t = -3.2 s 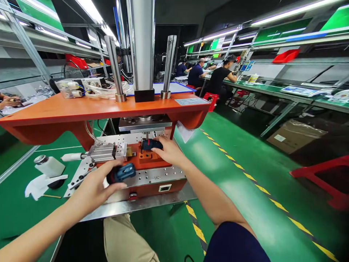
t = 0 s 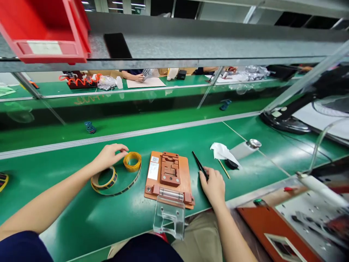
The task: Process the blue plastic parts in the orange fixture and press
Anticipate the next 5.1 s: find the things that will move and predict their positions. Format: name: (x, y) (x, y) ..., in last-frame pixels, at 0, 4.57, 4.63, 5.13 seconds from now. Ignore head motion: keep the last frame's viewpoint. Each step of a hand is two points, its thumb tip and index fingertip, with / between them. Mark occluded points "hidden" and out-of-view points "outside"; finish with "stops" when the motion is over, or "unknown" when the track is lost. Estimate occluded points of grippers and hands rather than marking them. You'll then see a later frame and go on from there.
left hand: (127, 153)/(128, 151) (160, 154)/(162, 157) (161, 154)/(161, 157) (160, 155)/(158, 154)
right hand: (202, 172)/(203, 169) (200, 170)/(201, 168) (203, 172)/(203, 170) (210, 176)/(209, 171)

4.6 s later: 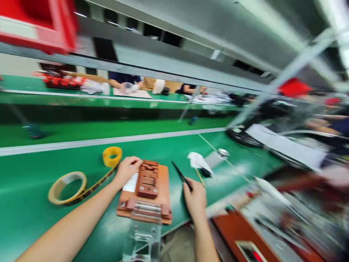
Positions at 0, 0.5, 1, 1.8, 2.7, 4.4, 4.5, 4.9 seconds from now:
black tweezers: (182, 176) (185, 175) (185, 174) (185, 176) (185, 175) (192, 179) stops
right hand: (183, 180)/(183, 178) (189, 184)/(188, 180) (189, 184)/(189, 179) (190, 184)/(189, 179) (190, 184)/(189, 180) (165, 158)/(164, 156) (163, 156)/(161, 155) (158, 158)/(157, 157)

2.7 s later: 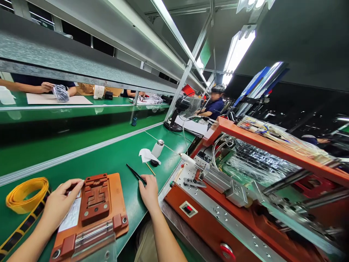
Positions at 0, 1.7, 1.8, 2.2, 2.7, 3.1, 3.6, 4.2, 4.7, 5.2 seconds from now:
left hand: (83, 183)/(83, 182) (91, 187)/(93, 174) (91, 187)/(93, 174) (88, 186)/(92, 175) (87, 186)/(92, 172) (90, 185)/(93, 174) stops
right hand: (142, 181)/(140, 178) (114, 166)/(113, 165) (111, 165)/(110, 164) (107, 169)/(106, 168) stops

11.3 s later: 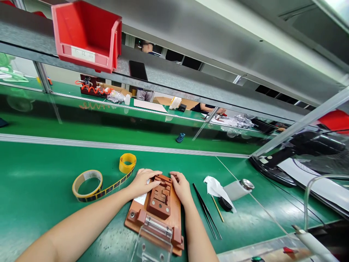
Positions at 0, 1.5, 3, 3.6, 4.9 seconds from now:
blue plastic part: (181, 138) (177, 136) (171, 182) (164, 189) (163, 193)
left hand: (159, 182)/(162, 173) (161, 184)/(164, 175) (170, 177)/(167, 170) (163, 168)/(161, 162) (153, 201)/(155, 193)
right hand: (172, 175)/(169, 174) (176, 136)/(180, 133) (159, 196)/(169, 166) (155, 204)/(159, 175) (204, 212)/(208, 208)

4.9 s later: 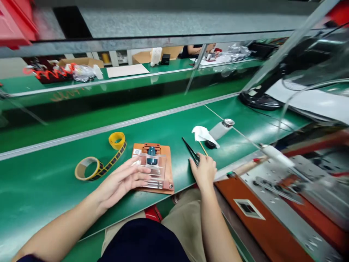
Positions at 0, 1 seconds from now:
black tweezers: (191, 152) (201, 139)
left hand: (137, 166)/(142, 158) (122, 138)/(119, 135)
right hand: (191, 155)/(195, 151) (196, 149)/(193, 146)

